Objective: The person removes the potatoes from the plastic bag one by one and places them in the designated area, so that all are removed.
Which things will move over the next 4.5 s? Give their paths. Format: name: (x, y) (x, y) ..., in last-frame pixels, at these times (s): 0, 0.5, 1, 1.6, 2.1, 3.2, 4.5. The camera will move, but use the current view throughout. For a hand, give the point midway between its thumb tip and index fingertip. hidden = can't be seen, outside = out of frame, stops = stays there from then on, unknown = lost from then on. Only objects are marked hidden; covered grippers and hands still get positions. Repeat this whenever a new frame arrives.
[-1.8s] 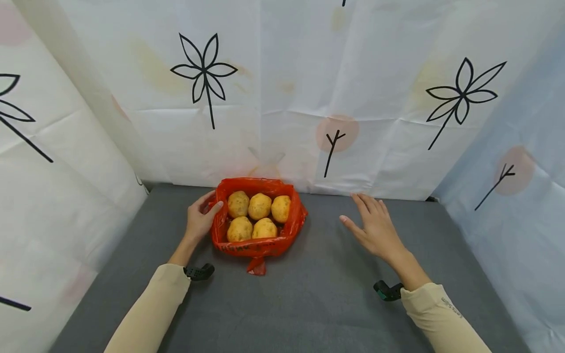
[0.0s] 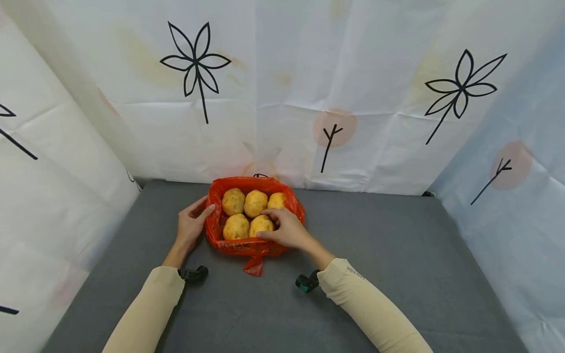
yellow potato: (261, 227) (260, 230) (263, 224) (285, 212) (315, 206) (321, 209) (321, 209)
right hand: (258, 224) (253, 230) (257, 224) (282, 210) (313, 203) (318, 205) (304, 193)

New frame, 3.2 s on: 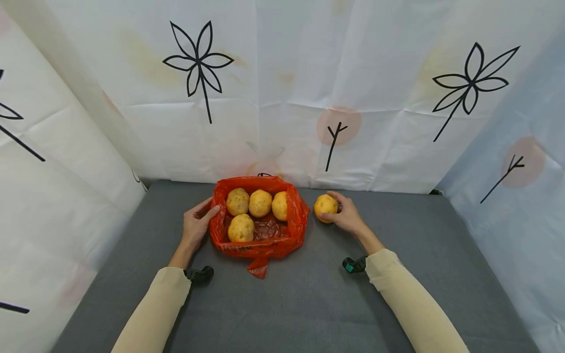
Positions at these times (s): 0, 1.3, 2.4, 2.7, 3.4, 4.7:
right hand: (323, 204) (309, 193) (252, 212) (245, 218) (240, 221) (235, 227)

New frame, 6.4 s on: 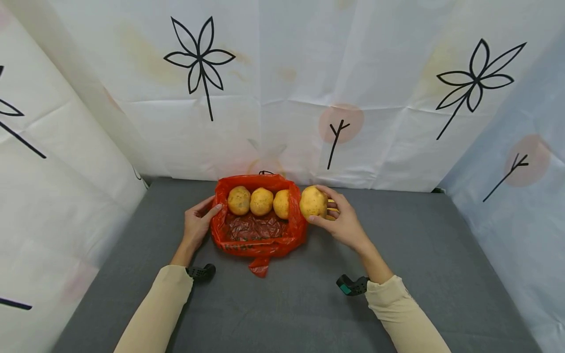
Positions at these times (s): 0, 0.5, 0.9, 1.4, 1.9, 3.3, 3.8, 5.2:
yellow potato: (313, 203) (342, 200) (355, 203) (353, 208) stops
right hand: (311, 203) (341, 198) (356, 198) (355, 203) (352, 203) (359, 200) (353, 191) (271, 199)

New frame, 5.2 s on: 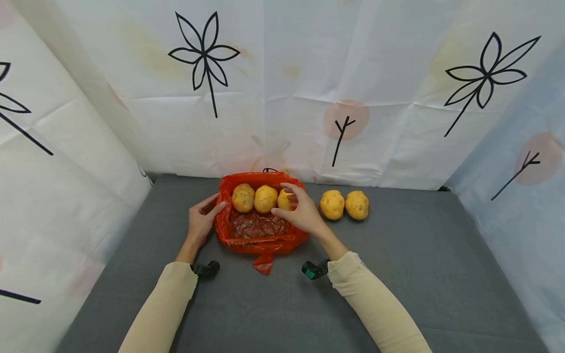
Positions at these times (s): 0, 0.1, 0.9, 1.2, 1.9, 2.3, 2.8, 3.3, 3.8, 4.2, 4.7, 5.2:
yellow potato: (286, 201) (286, 201) (290, 199) (290, 198) (290, 199) (291, 200) (293, 198) (295, 198) (309, 197) (327, 198) (353, 196) (375, 195)
right hand: (276, 197) (276, 197) (284, 195) (284, 196) (284, 197) (284, 198) (288, 197) (292, 197) (307, 197) (326, 198) (354, 195) (377, 193)

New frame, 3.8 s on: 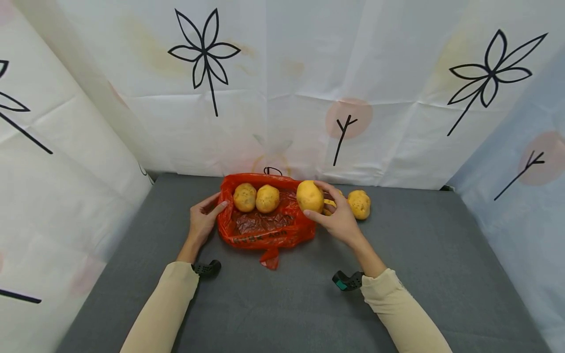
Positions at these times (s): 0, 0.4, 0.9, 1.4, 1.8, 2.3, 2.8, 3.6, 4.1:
yellow potato: (310, 197) (329, 198) (355, 196) (376, 195) (385, 199) (383, 205) stops
right hand: (309, 197) (328, 198) (356, 195) (379, 193) (388, 193) (386, 199) stops

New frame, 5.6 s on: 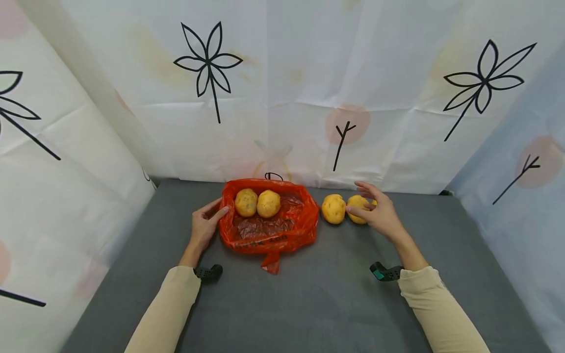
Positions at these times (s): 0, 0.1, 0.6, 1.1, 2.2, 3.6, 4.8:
yellow potato: (268, 204) (268, 204) (268, 204) (268, 204) (269, 203) (269, 201) (310, 202)
right hand: (351, 194) (344, 195) (315, 195) (290, 195) (266, 194) (263, 196) (308, 201)

